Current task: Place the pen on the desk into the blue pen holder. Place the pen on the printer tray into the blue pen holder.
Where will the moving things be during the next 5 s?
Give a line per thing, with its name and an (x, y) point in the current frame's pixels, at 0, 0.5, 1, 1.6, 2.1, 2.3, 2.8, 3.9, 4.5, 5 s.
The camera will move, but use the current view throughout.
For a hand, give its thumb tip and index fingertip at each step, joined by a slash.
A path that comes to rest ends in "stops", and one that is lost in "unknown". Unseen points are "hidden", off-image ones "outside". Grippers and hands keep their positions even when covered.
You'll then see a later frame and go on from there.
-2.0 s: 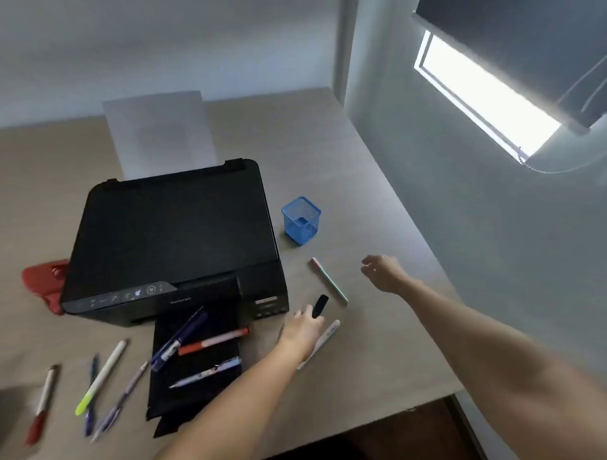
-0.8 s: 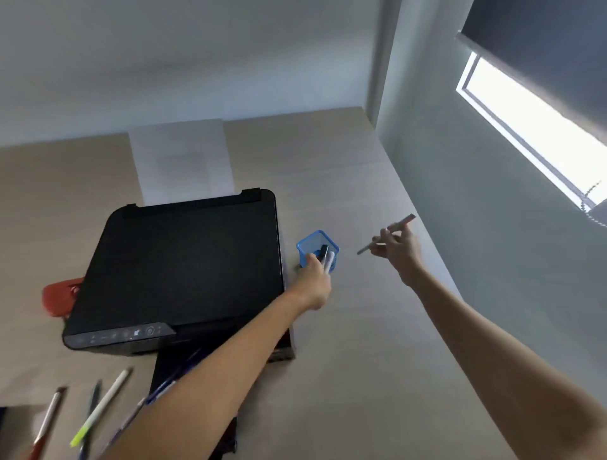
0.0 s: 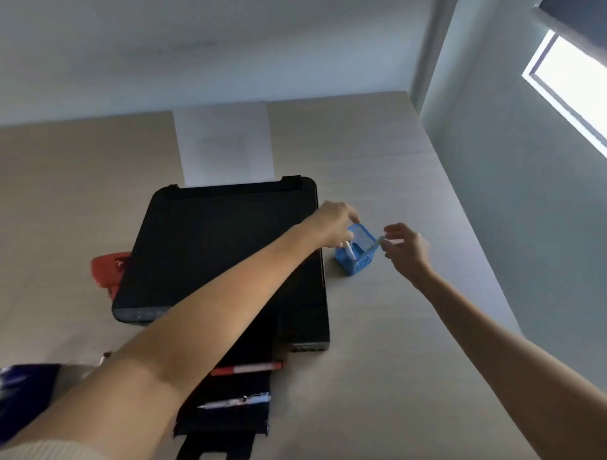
pink and green pen: (377, 242) (363, 247) stops
orange and white marker: (248, 368) (248, 368) (233, 373) (236, 398) (257, 366) (329, 304) (377, 239) (355, 234) stops
light blue patterned pen: (235, 402) (235, 402) (235, 402) (227, 404) (234, 362) (307, 292) (379, 247) hidden hidden hidden
dark blue marker and pen: (210, 361) (210, 361) (210, 361) (214, 364) (220, 354) (215, 370) (337, 232) (346, 246) stops
left hand: (348, 238)/(356, 224) (158, 373)/(172, 372) (196, 361)/(197, 361) (199, 352)/(200, 340) (198, 365)/(202, 350) (202, 383)/(193, 388) (328, 241)/(336, 231) (343, 231)/(343, 226) (103, 273)/(117, 266) (90, 395)/(87, 384)
right hand: (383, 243)/(384, 234) (304, 386)/(305, 389) (259, 382)/(241, 358) (245, 402)/(247, 389) (268, 375)/(271, 375) (333, 321)/(340, 325) (389, 252)/(394, 256) (380, 218)/(375, 230) (195, 217)/(195, 219) (108, 386)/(110, 385)

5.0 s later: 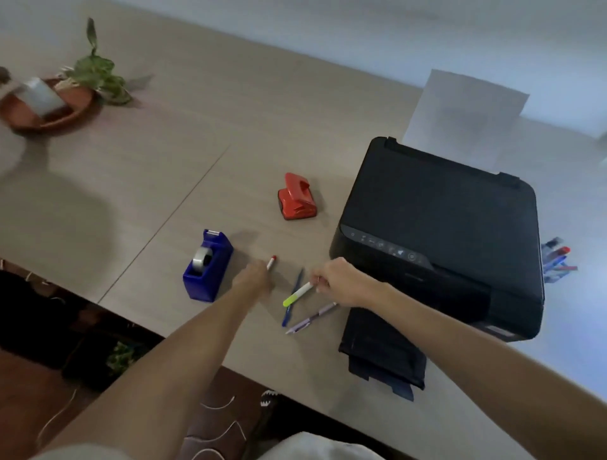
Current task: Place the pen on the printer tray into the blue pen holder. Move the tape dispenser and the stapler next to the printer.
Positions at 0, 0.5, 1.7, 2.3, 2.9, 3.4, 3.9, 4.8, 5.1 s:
red-capped white marker: (269, 266) (294, 271) (272, 221) (236, 232) (492, 150) (568, 217) (551, 253) stops
slim blue pen: (293, 297) (293, 297) (279, 236) (242, 246) (520, 173) (598, 223) hidden hidden hidden
yellow-capped white highlighter: (303, 290) (303, 290) (304, 267) (287, 263) (581, 183) outside hidden hidden hidden
purple and white pen: (312, 318) (302, 329) (318, 270) (289, 255) outside outside hidden hidden hidden
left hand: (267, 283)/(260, 274) (293, 277)/(283, 279) (279, 228)/(285, 227) (247, 240)/(246, 237) (518, 166)/(513, 166) (595, 229)/(587, 224) (587, 238)/(582, 239) (553, 175)/(546, 170) (353, 173)/(356, 171)
right hand: (322, 284)/(315, 283) (317, 318)/(313, 313) (326, 272)/(326, 270) (297, 262)/(294, 256) (599, 179)/(593, 188) outside (585, 257)/(584, 257) (592, 175)/(580, 171) (423, 145)/(418, 145)

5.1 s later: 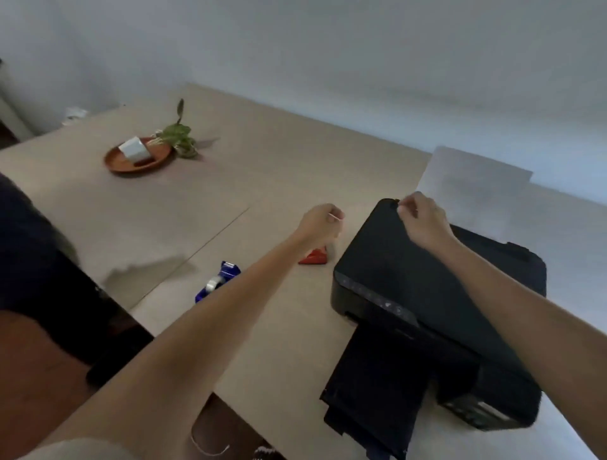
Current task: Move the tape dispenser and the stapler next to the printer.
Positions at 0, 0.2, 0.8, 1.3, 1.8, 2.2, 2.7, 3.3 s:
blue tape dispenser: (217, 283) (217, 283) (213, 290) (241, 259) (505, 302) outside (553, 414) (553, 380)
red hole punch (stapler): (315, 255) (315, 255) (299, 246) (308, 209) (580, 232) outside outside (603, 376)
left hand: (338, 225)/(342, 223) (245, 260)/(241, 251) (217, 299)/(205, 290) (247, 265)/(242, 256) (499, 309)/(499, 287) outside (557, 425)/(524, 402) (563, 409)/(533, 380)
right hand: (401, 206)/(400, 206) (324, 213)/(325, 214) (289, 241)/(305, 244) (299, 197)/(308, 199) (576, 216)/(585, 223) outside outside (601, 374)/outside

